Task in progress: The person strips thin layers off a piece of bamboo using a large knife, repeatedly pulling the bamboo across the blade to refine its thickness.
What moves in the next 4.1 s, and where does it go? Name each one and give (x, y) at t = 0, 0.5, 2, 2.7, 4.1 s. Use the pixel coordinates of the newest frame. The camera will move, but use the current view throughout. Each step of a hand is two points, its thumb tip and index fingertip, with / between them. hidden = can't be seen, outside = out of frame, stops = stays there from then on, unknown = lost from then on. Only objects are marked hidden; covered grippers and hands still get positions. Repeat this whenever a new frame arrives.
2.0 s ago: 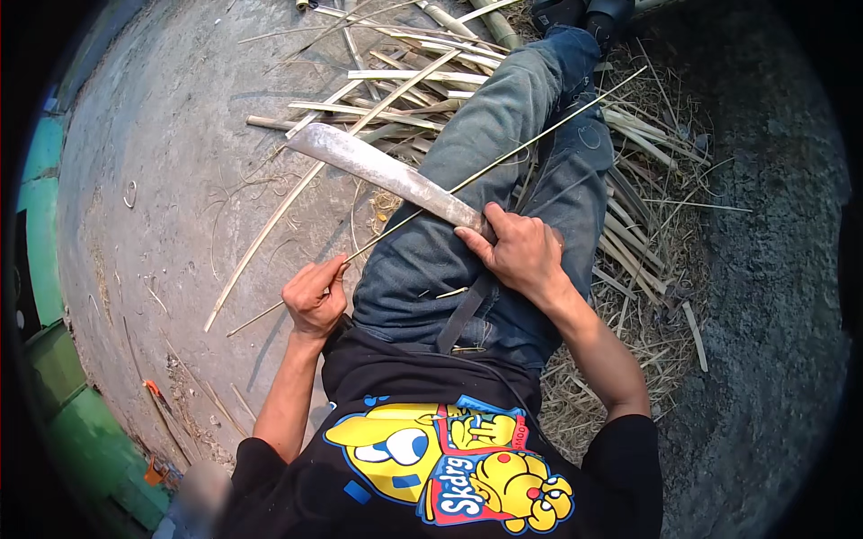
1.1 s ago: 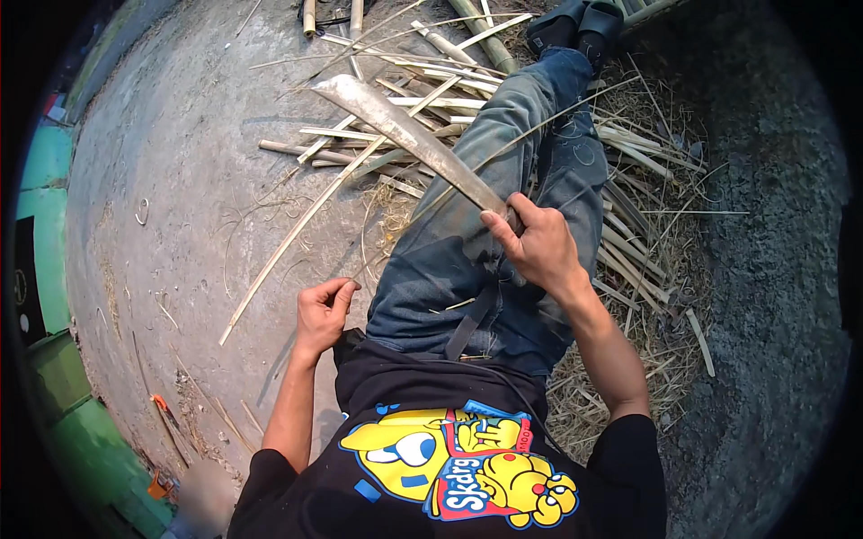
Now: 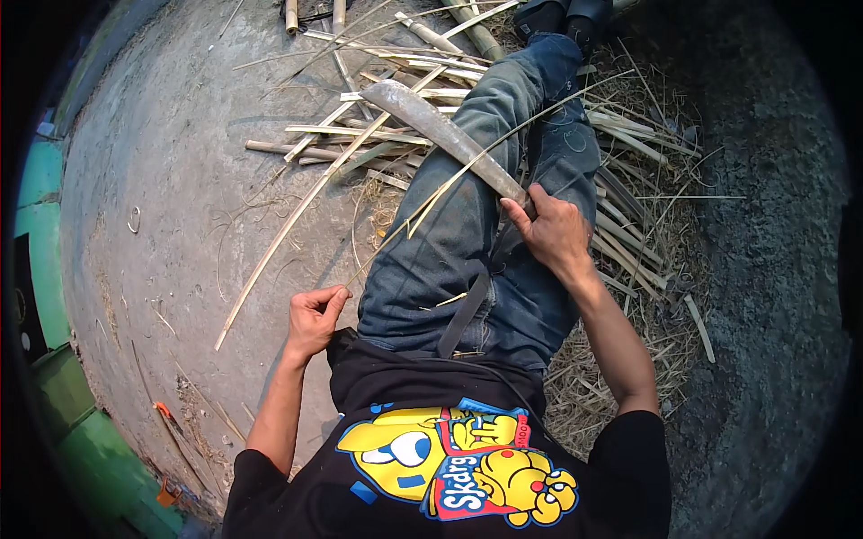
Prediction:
large machete with wooden handle: (460, 147) (467, 130) (619, 113) (654, 142) (571, 98)
thin bamboo strip: (461, 172) (459, 172) (495, 157) (313, 75) (420, 199)
left hand: (343, 288)/(346, 290) (323, 286)/(327, 288) (318, 272)/(320, 288) (280, 195)/(294, 206) (364, 230)/(362, 230)
right hand: (500, 201)/(531, 203) (506, 192)/(533, 194) (566, 120)/(577, 125) (613, 143)/(618, 148) (561, 173)/(584, 173)

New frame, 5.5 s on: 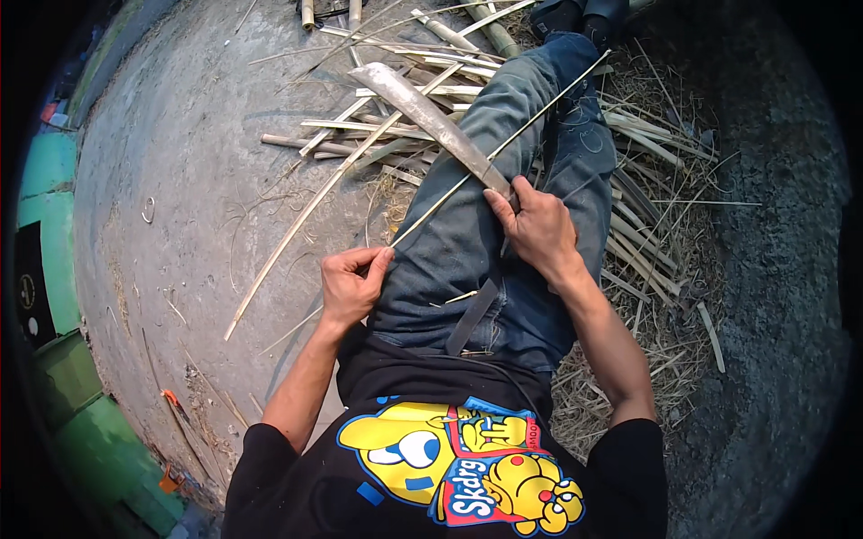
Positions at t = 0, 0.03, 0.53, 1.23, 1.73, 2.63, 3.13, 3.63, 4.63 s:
large machete with wooden handle: (452, 139) (432, 153) (497, 111) (602, 70) (466, 116) (440, 159) (496, 108) (572, 79) (430, 177)
thin bamboo strip: (438, 203) (438, 202) (415, 204) (388, 200) (412, 205) (424, 206) (396, 227) (359, 222) (416, 216)
left hand: (387, 244)/(388, 247) (389, 244)/(390, 247) (317, 278)/(315, 280) (302, 274)/(301, 275) (373, 229)/(373, 222) (406, 225)/(409, 238) (361, 258)/(364, 270) (325, 268)/(330, 271) (403, 228)/(402, 228)
right hand: (479, 200)/(511, 202) (472, 206)/(506, 205) (523, 164)/(552, 173) (610, 124)/(611, 152) (497, 166)/(526, 177) (483, 201)/(517, 198) (524, 158)/(551, 168) (581, 127)/(590, 153) (479, 219)/(514, 214)

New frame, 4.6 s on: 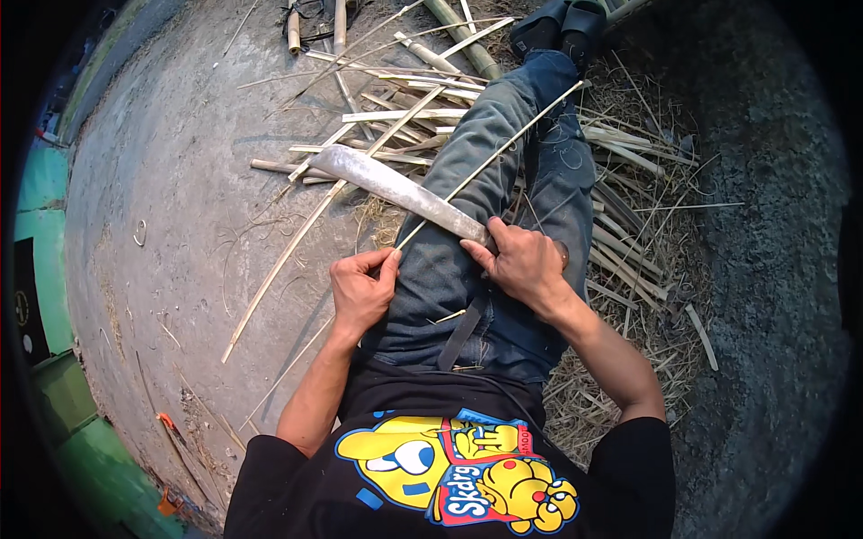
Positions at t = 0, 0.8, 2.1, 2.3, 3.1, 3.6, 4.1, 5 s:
large machete with wooden handle: (419, 201) (419, 196) (412, 200) (414, 191) (458, 131) (449, 140) (445, 156) (498, 147)
thin bamboo strip: (407, 239) (402, 234) (400, 249) (411, 245) (458, 193) (446, 195) (426, 220) (485, 48)
left hand: (395, 250)/(394, 250) (394, 242)/(392, 237) (375, 263)/(373, 261) (403, 245)/(403, 262) (451, 194)/(452, 204) (443, 196)/(444, 215) (421, 221)/(423, 239) (393, 115)/(403, 127)
right hand: (467, 240)/(501, 234) (473, 240)/(504, 236) (458, 236)/(493, 226) (461, 233)/(499, 233) (498, 175)/(528, 189) (498, 177)/(531, 190) (490, 199)/(526, 203) (565, 183)/(584, 176)

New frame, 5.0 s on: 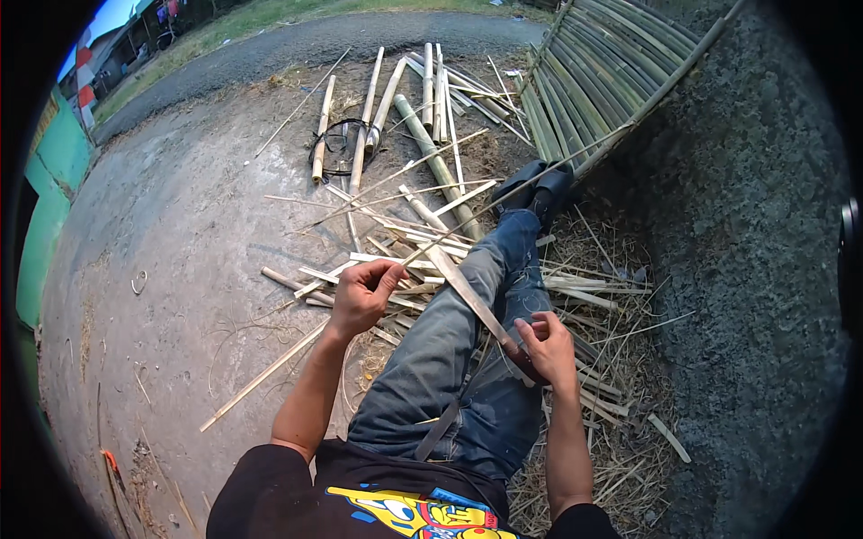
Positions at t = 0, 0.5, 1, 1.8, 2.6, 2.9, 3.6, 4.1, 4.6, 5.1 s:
large machete with wooden handle: (468, 294) (528, 323) (528, 323) (528, 323) (606, 274) (583, 272) (473, 269) (512, 258) (458, 292) (547, 251)
thin bamboo strip: (465, 222) (537, 220) (587, 276) (577, 247) (457, 363) (449, 383) (445, 390) (452, 384) (450, 391) (445, 397)
left hand: (400, 265)/(404, 274) (385, 284)/(385, 302) (428, 319)/(431, 326) (551, 272)/(560, 269) (457, 362)/(458, 381) (489, 345)/(493, 364) (477, 344)/(480, 357) (472, 344)/(466, 374) (469, 342)/(455, 368) (461, 344)/(465, 373)
right hand: (518, 320)/(535, 315) (689, 257)/(708, 221) (690, 249)/(704, 215) (495, 335)/(524, 298) (531, 320)/(549, 319) (516, 323)/(535, 321) (494, 326)/(510, 340) (520, 318)/(521, 342) (483, 364)/(505, 363) (556, 308)/(534, 334)

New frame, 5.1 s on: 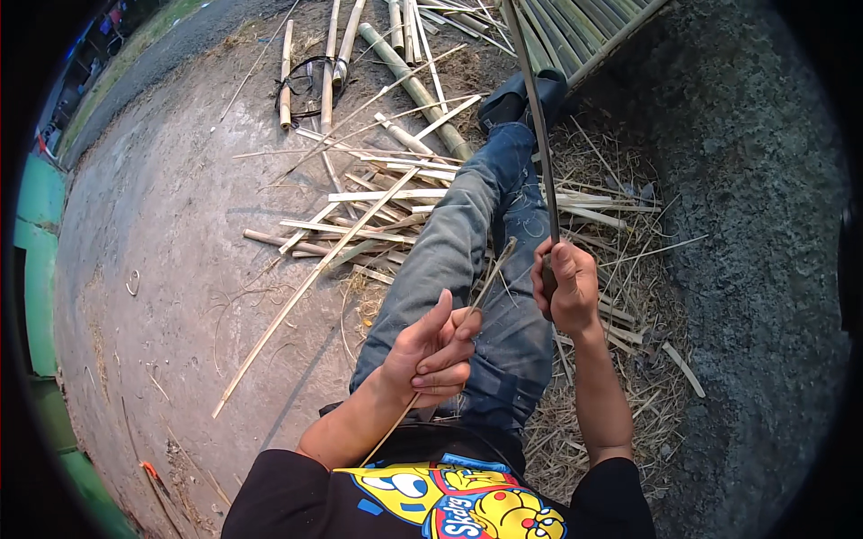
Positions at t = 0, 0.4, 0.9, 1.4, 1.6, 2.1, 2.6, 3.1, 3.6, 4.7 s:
large machete with wooden handle: (546, 168) (431, 225) (412, 239) (398, 248) (394, 251) (413, 230) (390, 261) (406, 235) (393, 265) (380, 285)
thin bamboo strip: (436, 361) (432, 354) (392, 346) (394, 353) (394, 354) (380, 369) (391, 362) (369, 386) (390, 371) (388, 370)
left hand: (449, 292)/(456, 330) (471, 288)/(486, 307) (428, 270)/(430, 291) (424, 273)/(427, 293) (423, 280)/(425, 303) (406, 297)/(417, 320) (421, 290)/(427, 309) (394, 317)/(400, 335) (422, 302)/(424, 316) (411, 314)/(414, 329)
right hand: (563, 238)/(539, 268) (477, 300)/(497, 302) (450, 283)/(474, 298) (438, 286)/(468, 289) (436, 287)/(467, 289) (450, 270)/(473, 290) (427, 292)/(456, 298) (442, 277)/(462, 296) (433, 300)/(462, 310) (419, 314)/(446, 309)

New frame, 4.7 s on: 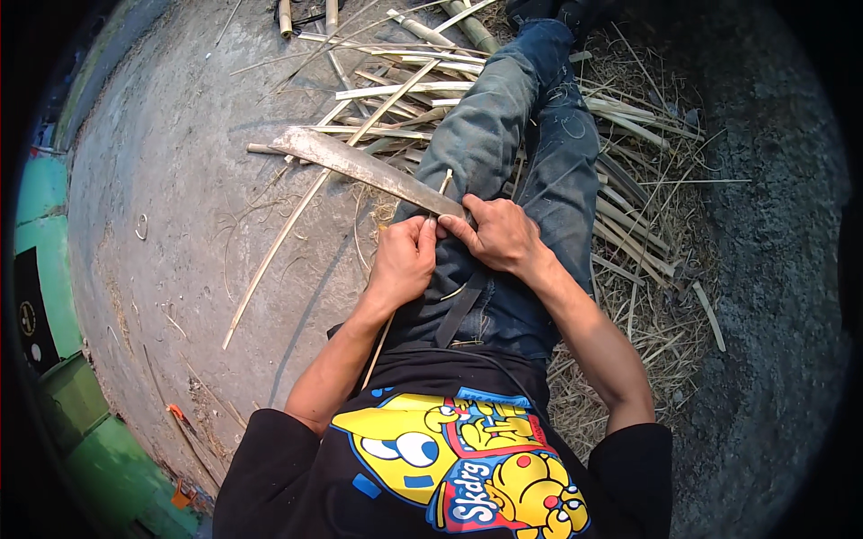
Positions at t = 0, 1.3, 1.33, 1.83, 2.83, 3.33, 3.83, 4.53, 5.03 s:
large machete with wooden handle: (396, 183) (404, 173) (403, 176) (433, 125) (392, 188) (408, 143) (395, 185) (388, 202) (390, 203)
thin bamboo strip: (403, 283) (407, 275) (407, 277) (426, 333) (399, 289) (360, 315) (395, 292) stops
left hand: (431, 217)/(436, 234) (436, 213)/(444, 227) (436, 214)/(444, 229) (421, 281)/(428, 295) (425, 224)/(433, 240) (383, 235)/(394, 242) (429, 224)/(432, 242) (415, 242)/(426, 249) (417, 242)/(427, 246)
right hand: (441, 216)/(473, 212) (453, 210)/(486, 222) (453, 210)/(486, 223) (448, 184)/(479, 201) (438, 216)/(477, 221) (459, 194)/(485, 215) (445, 218)/(482, 232) (435, 238)/(473, 232) (435, 231)/(473, 227)

